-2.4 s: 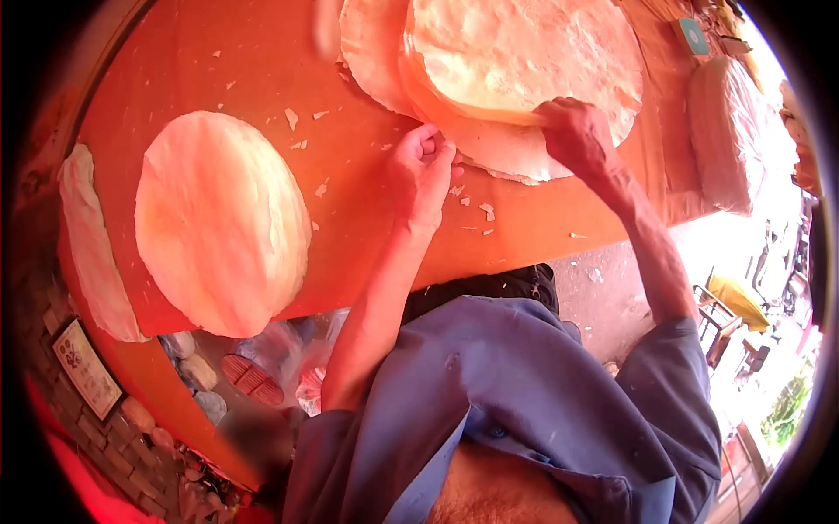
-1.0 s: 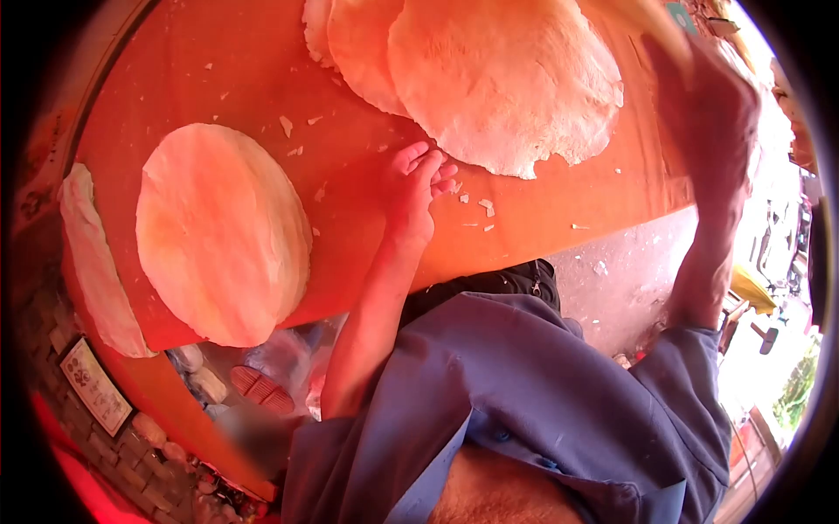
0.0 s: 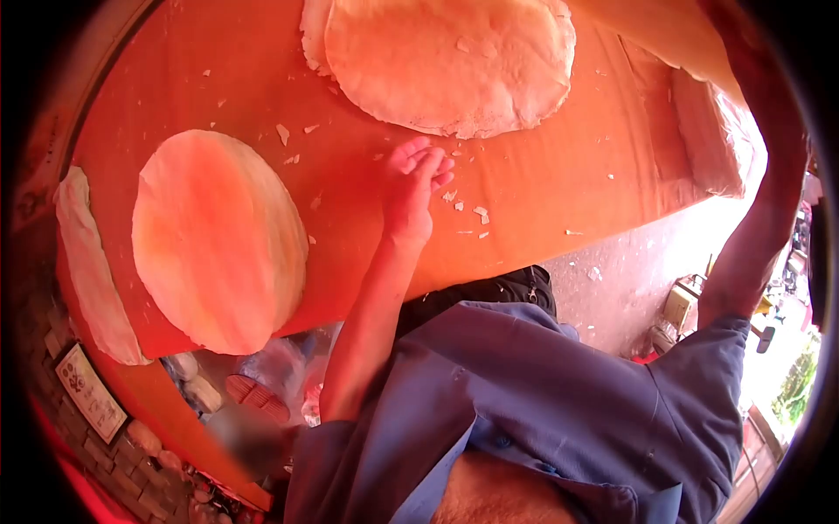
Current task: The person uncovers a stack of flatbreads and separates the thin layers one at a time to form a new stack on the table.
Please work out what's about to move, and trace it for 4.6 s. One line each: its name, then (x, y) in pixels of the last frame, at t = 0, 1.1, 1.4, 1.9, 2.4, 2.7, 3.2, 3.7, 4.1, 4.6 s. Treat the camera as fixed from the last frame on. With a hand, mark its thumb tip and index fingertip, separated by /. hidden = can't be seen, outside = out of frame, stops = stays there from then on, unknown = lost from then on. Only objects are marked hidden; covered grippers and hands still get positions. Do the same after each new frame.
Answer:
stack of thin round flatbreads: (662, 29) (639, 16) outside outside (447, 24) (444, 22) (444, 10) (435, 5) outside (423, 5)
thin ragged flatbread: (448, 60) (448, 60) (448, 60) (448, 60) (448, 60) (448, 60) (448, 60) (448, 60) (434, 84) (419, 82)
small flatbread scrap: hidden (460, 55) (602, 457) hidden hidden hidden hidden hidden hidden hidden
left hand: (435, 150)/(434, 142) (493, 61)/(482, 56) (564, 445)/(570, 443) (380, 136)/(384, 131) (393, 109)/(412, 102) (380, 94)/(411, 90) (398, 77)/(405, 74) (375, 106)/(386, 105) (406, 97)/(409, 88) (408, 78)/(404, 67)

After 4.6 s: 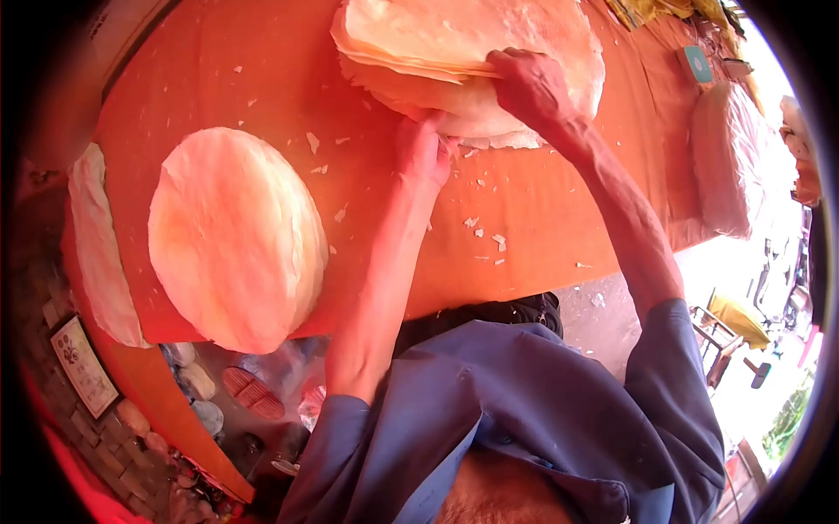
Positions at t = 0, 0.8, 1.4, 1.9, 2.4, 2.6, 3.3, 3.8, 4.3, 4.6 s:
stack of thin round flatbreads: (465, 31) (448, 33) (482, 83) (483, 83) (477, 74) (468, 88) (493, 104) (485, 111) (428, 194) (490, 165)
thin ragged flatbread: (452, 107) (474, 132) (458, 189) (484, 196) (484, 196) (484, 196) (465, 220) hidden hidden hidden
left hand: (444, 103)/(440, 91) (437, 152)/(447, 138) (400, 165)/(440, 148) (419, 153)/(438, 149) (399, 174)/(410, 174) (409, 186)/(412, 184) (400, 178)/(411, 173) (384, 164)/(419, 150) (347, 160)/(376, 124) (325, 180)/(351, 152)
right hand: (501, 80)/(492, 72) (538, 53)/(538, 34) (504, 158)/(497, 155) (450, 205)/(450, 176) (520, 138)/(504, 126) (506, 151)/(489, 144) (522, 186)/(514, 180) (495, 197)/(487, 176) (517, 287)/(508, 284) (614, 84)/(597, 83)

